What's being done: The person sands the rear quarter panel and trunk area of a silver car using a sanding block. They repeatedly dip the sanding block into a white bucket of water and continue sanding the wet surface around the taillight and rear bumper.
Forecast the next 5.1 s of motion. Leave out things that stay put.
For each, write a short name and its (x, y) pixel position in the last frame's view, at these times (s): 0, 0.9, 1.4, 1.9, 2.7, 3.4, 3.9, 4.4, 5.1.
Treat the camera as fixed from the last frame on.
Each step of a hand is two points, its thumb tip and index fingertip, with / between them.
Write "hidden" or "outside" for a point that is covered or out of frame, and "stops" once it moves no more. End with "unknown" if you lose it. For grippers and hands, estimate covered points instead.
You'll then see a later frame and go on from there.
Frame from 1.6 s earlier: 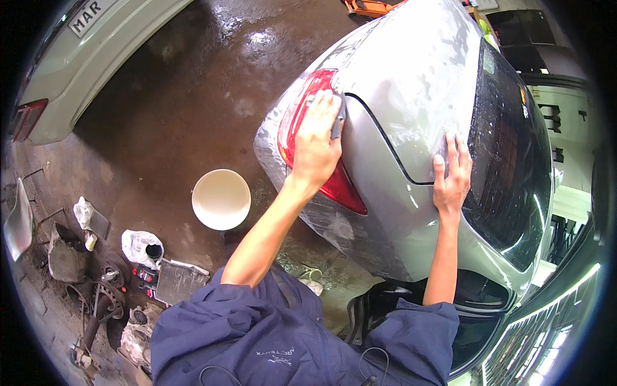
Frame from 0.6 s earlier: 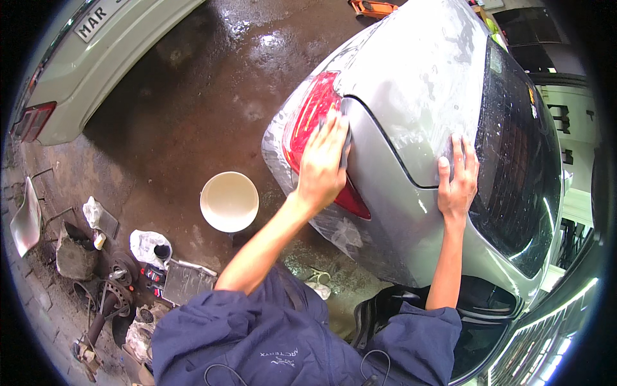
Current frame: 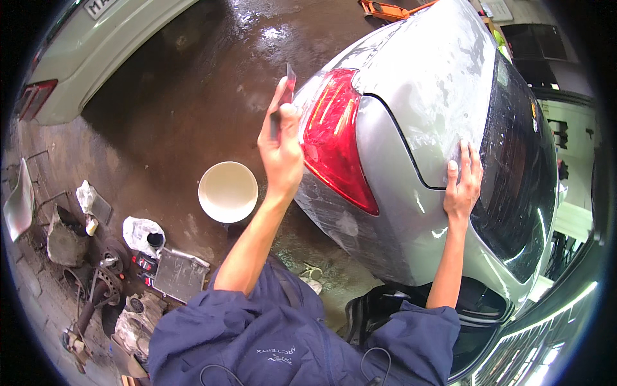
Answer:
dark gray sanding block: (283, 98) (376, 134) (372, 111) (364, 105) (390, 181) (315, 106) (361, 124) (384, 148) (366, 104)
left hand: (295, 107)/(294, 83) (382, 146)/(370, 119) (371, 131)/(378, 114) (367, 118)/(363, 99) (393, 185)/(381, 161) (329, 110)/(324, 99) (374, 138)/(355, 113) (388, 154)/(368, 127) (378, 117)/(357, 92)

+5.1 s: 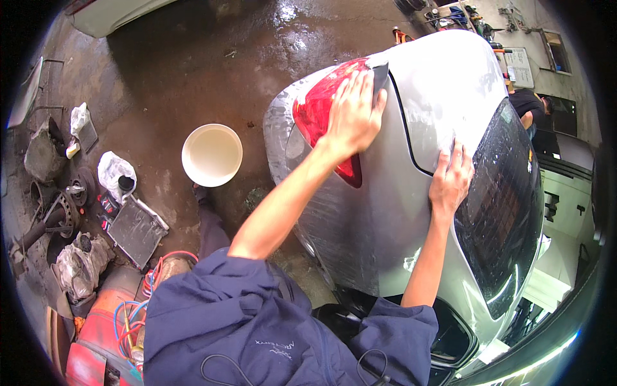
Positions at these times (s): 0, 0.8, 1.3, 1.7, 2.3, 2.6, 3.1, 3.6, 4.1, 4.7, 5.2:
dark gray sanding block: (375, 84) (373, 112) (380, 162) (373, 180) (381, 150) (373, 218) (377, 182) (378, 188) (282, 209) (204, 160) (219, 225)
left hand: (383, 95)/(369, 73) (383, 134)/(364, 103) (385, 165)/(370, 132) (380, 193)/(364, 161) (387, 168)/(371, 136) (368, 218)/(368, 197) (381, 212)/(372, 185) (381, 198)/(370, 170) (277, 203)/(275, 194) (204, 145)/(207, 143) (362, 141)/(382, 108)
right hand: (446, 151)/(460, 138) (446, 146)/(459, 136) (447, 150)/(460, 139) (443, 147)/(458, 137) (443, 140)/(457, 132) (445, 140)/(458, 131) (447, 136)/(459, 126) (449, 138)/(462, 129) (451, 154)/(462, 146) (205, 165)/(212, 158) (217, 219)/(222, 218)

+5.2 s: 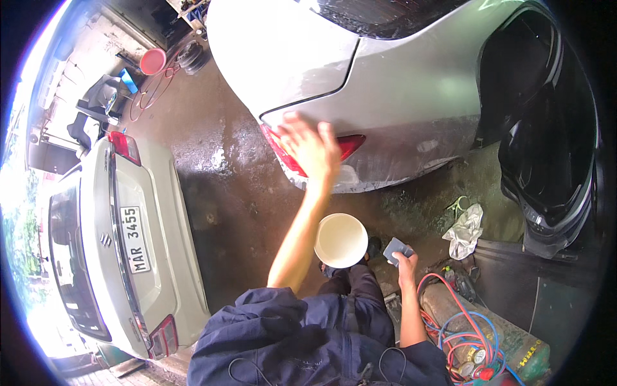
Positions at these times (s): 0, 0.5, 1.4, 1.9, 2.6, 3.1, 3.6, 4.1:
dark gray sanding block: (397, 253) (352, 249) (337, 253) (415, 145) (454, 130) (473, 137) (466, 128) (436, 115)
left hand: (332, 129)/(302, 112) (207, 138)/(193, 126) (269, 74)/(278, 48) (275, 86)/(285, 61) (273, 91)/(283, 66) (278, 91)/(290, 65) (277, 89)/(287, 64) (271, 89)/(281, 64)
right hand: (392, 253)/(392, 248) (354, 244)/(353, 242) (341, 248)/(339, 246) (409, 153)/(423, 149) (453, 125)/(468, 131) (458, 127)/(475, 128) (453, 124)/(468, 124) (427, 118)/(448, 119)

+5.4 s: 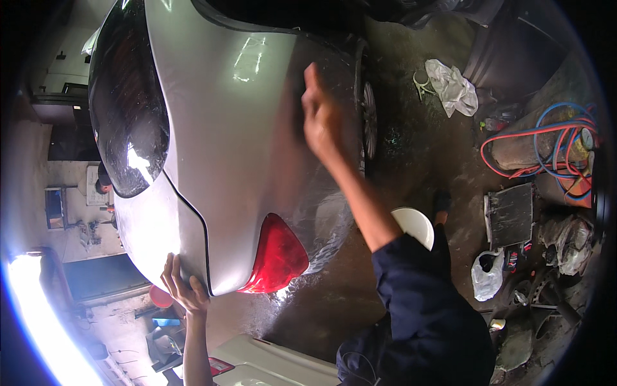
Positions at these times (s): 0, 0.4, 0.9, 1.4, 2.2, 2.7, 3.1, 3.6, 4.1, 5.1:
dark gray sanding block: (307, 98) (312, 56) (267, 177) (262, 165) (274, 90) (302, 42) (303, 53) (327, 42) (324, 41) (305, 90)
left hand: (192, 276)/(174, 255) (190, 280)/(173, 258) (187, 284)/(167, 263) (188, 289)/(166, 267) (188, 288)/(170, 267) (195, 279)/(177, 259) (197, 278)/(180, 258) (202, 272)/(184, 253) (200, 274)/(182, 254) (192, 276)/(175, 257)
right hand: (300, 103)/(308, 74) (300, 71)/(301, 50) (269, 185)/(260, 153) (267, 177)/(259, 139) (271, 88)/(277, 71) (286, 53)/(294, 31) (284, 71)/(291, 46) (312, 44)/(325, 32) (301, 50)/(314, 33) (290, 112)/(300, 84)

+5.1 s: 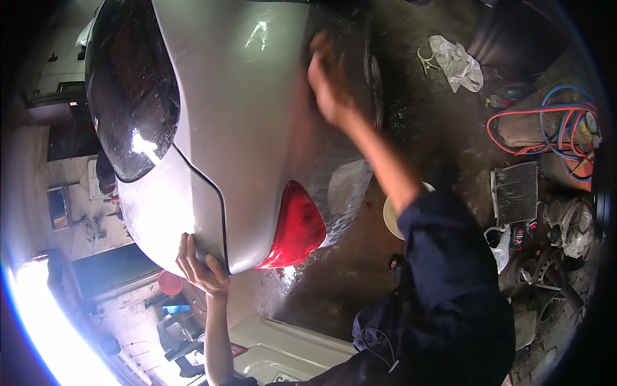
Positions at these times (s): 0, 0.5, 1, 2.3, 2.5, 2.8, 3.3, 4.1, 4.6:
dark gray sanding block: (320, 58) (309, 75) (292, 83) (308, 142) (337, 77) (313, 123) (303, 56) (308, 31) (307, 29)
left hand: (207, 256)/(187, 238) (206, 260)/(187, 242) (205, 264)/(184, 245) (204, 266)/(181, 247) (206, 268)/(183, 248) (203, 269)/(181, 250) (207, 267)/(182, 247) stops
right hand: (306, 80)/(314, 52) (305, 90)/(307, 62) (288, 90)/(292, 58) (303, 147)/(312, 113) (331, 93)/(338, 68) (323, 117)/(321, 96) (311, 53)/(313, 40) (305, 29)/(315, 12) (297, 42)/(302, 20)

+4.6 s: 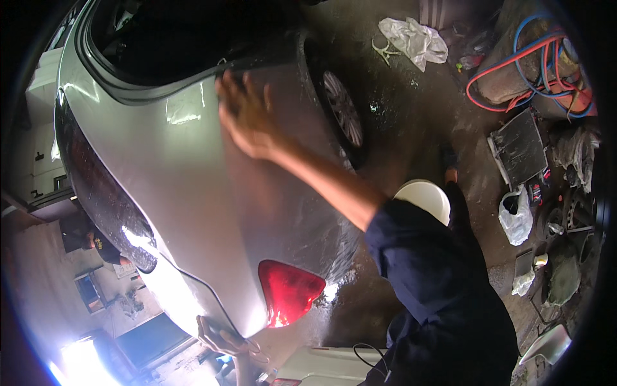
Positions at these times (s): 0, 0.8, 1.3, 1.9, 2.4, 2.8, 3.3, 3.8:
dark gray sanding block: (230, 96) (281, 79) (303, 74) (305, 81) (300, 71) (306, 63) (301, 80) (286, 77)
right hand: (224, 118)/(223, 88) (270, 102)/(270, 79) (299, 77)/(301, 71) (299, 93)/(303, 82) (288, 76)/(293, 62) (297, 62)/(308, 55) (297, 95)/(305, 74) (282, 75)/(290, 57)

